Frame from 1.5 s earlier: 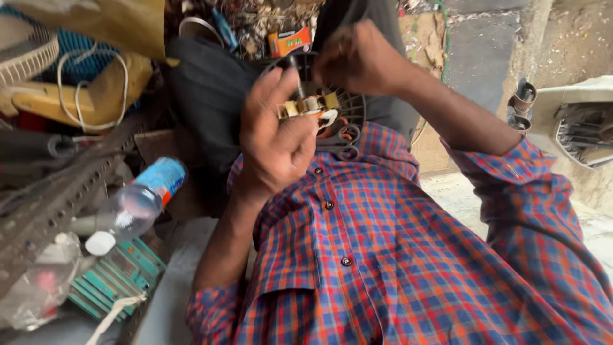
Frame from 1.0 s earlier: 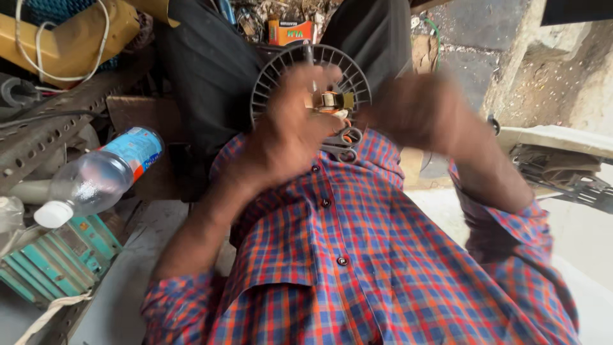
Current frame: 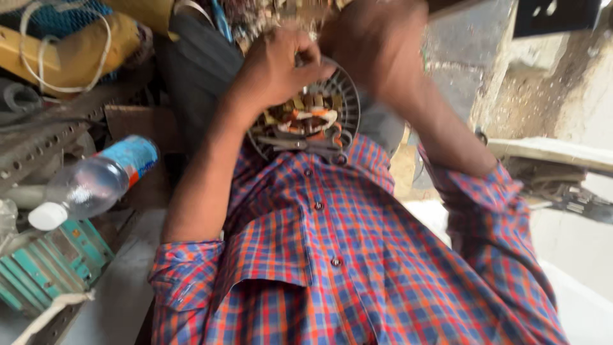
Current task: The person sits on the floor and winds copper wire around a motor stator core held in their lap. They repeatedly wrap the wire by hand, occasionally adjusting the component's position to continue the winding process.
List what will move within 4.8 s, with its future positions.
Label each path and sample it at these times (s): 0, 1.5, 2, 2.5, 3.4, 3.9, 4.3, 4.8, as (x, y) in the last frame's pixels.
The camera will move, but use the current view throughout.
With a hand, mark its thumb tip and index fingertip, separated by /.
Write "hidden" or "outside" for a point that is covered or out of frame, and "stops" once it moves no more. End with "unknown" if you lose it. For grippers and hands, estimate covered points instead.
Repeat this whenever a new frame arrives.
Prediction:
motor stator core with shaft: (306, 107) (316, 105) (319, 108) (320, 104) (312, 106) (309, 108) (305, 105) (316, 101)
left hand: (334, 68)/(316, 62) (307, 113)/(306, 104) (308, 116)/(307, 107) (314, 117)/(309, 103) (306, 95)/(298, 88) (293, 95)/(291, 87) (332, 63)/(318, 59) (308, 81)/(303, 84)

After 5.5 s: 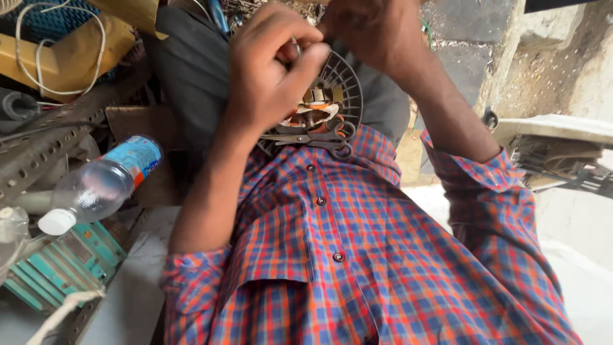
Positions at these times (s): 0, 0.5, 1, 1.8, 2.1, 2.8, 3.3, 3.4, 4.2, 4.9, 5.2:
motor stator core with shaft: (312, 102) (316, 94) (310, 100) (301, 103) (311, 103) (334, 103) (333, 106) (333, 104) (331, 98) (327, 99) (323, 100)
thin copper wire: hidden hidden hidden hidden hidden hidden hidden hidden (360, 49) (387, 87) (381, 74)
left hand: (323, 62)/(311, 59) (316, 114)/(321, 111) (300, 91)/(302, 76) (294, 79)/(292, 76) (323, 117)/(313, 122) (341, 110)/(348, 95) (338, 115)/(342, 97) (339, 116)/(342, 98) (336, 113)/(340, 97) stops
right hand: (328, 44)/(334, 40) (331, 68)/(333, 62) (330, 125)/(326, 112) (330, 129)/(318, 120) (346, 121)/(343, 113) (334, 9)/outside outside outside (397, 29)/(416, 22) (429, 82)/(456, 63) (404, 109)/(423, 88)

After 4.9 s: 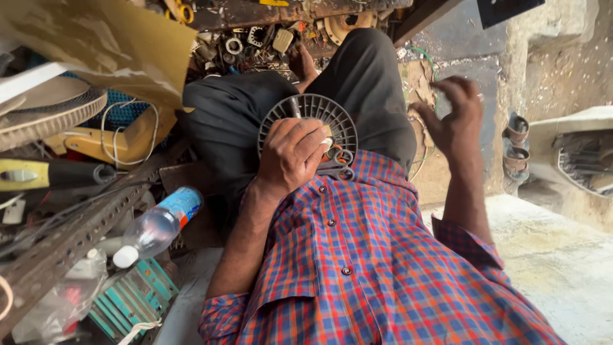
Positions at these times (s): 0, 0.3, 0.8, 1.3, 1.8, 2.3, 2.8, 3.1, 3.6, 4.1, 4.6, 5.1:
motor stator core with shaft: (318, 135) (316, 137) (315, 139) (315, 142) (316, 142) (317, 145) (314, 142) (321, 138) (320, 136) (307, 135) (309, 137) (295, 139)
thin copper wire: (378, 116) (371, 107) (369, 112) (369, 112) (361, 112) (356, 116) (349, 120) hidden hidden hidden hidden hidden
left hand: (328, 143)/(326, 130) (328, 144)/(326, 134) (326, 148)/(326, 138) (326, 150)/(325, 140) (327, 147)/(326, 138) (327, 152)/(330, 142) (327, 148)/(326, 143) (331, 149)/(332, 141) (339, 141)/(340, 121) (319, 151)/(320, 139) (319, 153)/(321, 149) (303, 106)/(304, 102)
right hand: (414, 105)/(434, 86) (397, 132)/(411, 112) (394, 126)/(403, 107) (395, 126)/(404, 108) (384, 123)/(391, 107) (372, 118)/(376, 101) (363, 119)/(363, 108) (342, 134)/(335, 126) (335, 131)/(330, 122) (358, 158)/(365, 152) (373, 130)/(381, 129) (325, 140)/(336, 134)

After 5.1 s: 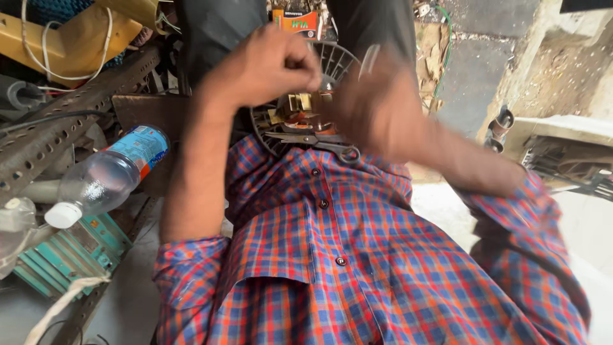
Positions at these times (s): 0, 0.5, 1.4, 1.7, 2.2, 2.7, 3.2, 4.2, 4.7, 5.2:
motor stator core with shaft: (306, 105) (322, 101) (318, 104) (326, 105) (320, 105) (323, 109) (318, 103) (311, 102) (323, 108) (317, 102)
left hand: (326, 64)/(328, 58) (335, 44)/(328, 47) (309, 81)/(307, 76) (330, 87)/(325, 82) (327, 123)/(322, 120) (325, 91)/(334, 86) (349, 70)/(336, 53) (322, 123)/(316, 121) (323, 89)/(323, 82) (339, 54)/(321, 49)
right hand: (337, 110)/(352, 105) (352, 38)/(353, 38) (355, 147)/(348, 141) (343, 52)/(348, 45) (349, 75)/(356, 68) (358, 132)/(358, 125) (378, 34)/(392, 28) (364, 72)/(366, 69) (357, 138)/(355, 129) (363, 8)/(361, 11)

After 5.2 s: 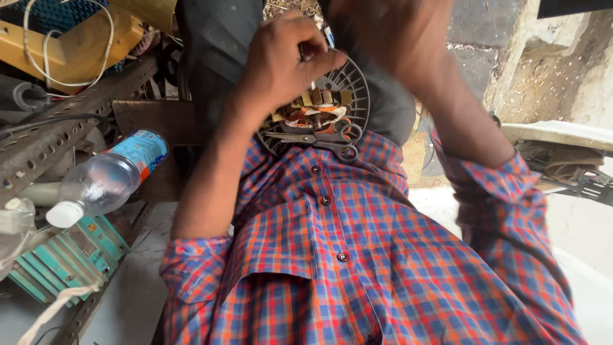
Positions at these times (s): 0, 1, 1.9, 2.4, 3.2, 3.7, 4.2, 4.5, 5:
motor stator core with shaft: (315, 103) (320, 99) (325, 96) (324, 96) (326, 97) (326, 92) (326, 97) (323, 103) (327, 98)
left hand: (335, 57)/(319, 53) (314, 114)/(307, 116) (331, 74)/(324, 67) (322, 120)/(324, 110) (329, 67)/(325, 63) (322, 119)/(321, 115) (327, 105)/(331, 101) (336, 62)/(330, 60) (325, 121)/(323, 116)
right hand: (356, 14)/(355, 18) (357, 106)/(371, 96) (337, 37)/(343, 34) (346, 71)/(351, 66) (351, 23)/(348, 22) (345, 65)/(348, 57) (356, 133)/(349, 126) (339, 36)/(343, 37) (348, 74)/(350, 64)

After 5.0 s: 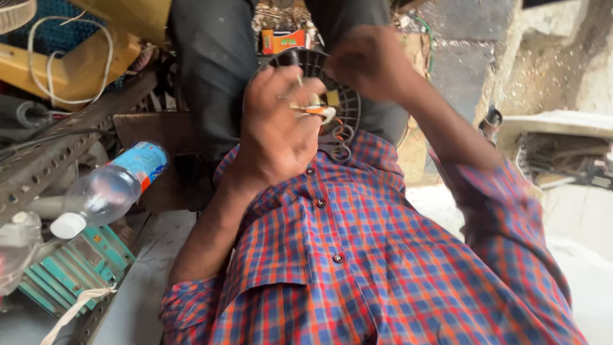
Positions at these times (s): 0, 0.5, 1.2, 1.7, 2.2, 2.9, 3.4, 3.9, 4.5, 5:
motor stator core with shaft: (311, 103) (305, 107) (311, 103) (297, 109) (312, 101) (339, 110) (337, 111) (311, 109) (331, 101) (304, 93)
left hand: (311, 124)/(309, 120) (314, 106)/(318, 95) (315, 121)/(317, 111) (303, 76)/(306, 72) (315, 121)/(310, 114) (344, 116)/(352, 101) (346, 116)/(349, 101) (303, 107)/(298, 100) (332, 105)/(324, 79) (294, 60)/(290, 56)
right hand: (334, 77)/(335, 68) (347, 145)/(338, 140) (348, 109)/(340, 104) (322, 127)/(312, 115) (334, 73)/(339, 66) (420, 45)/(424, 49) (367, 74)/(368, 48) (319, 106)/(296, 97) (345, 99)/(336, 88) (328, 144)/(321, 137)

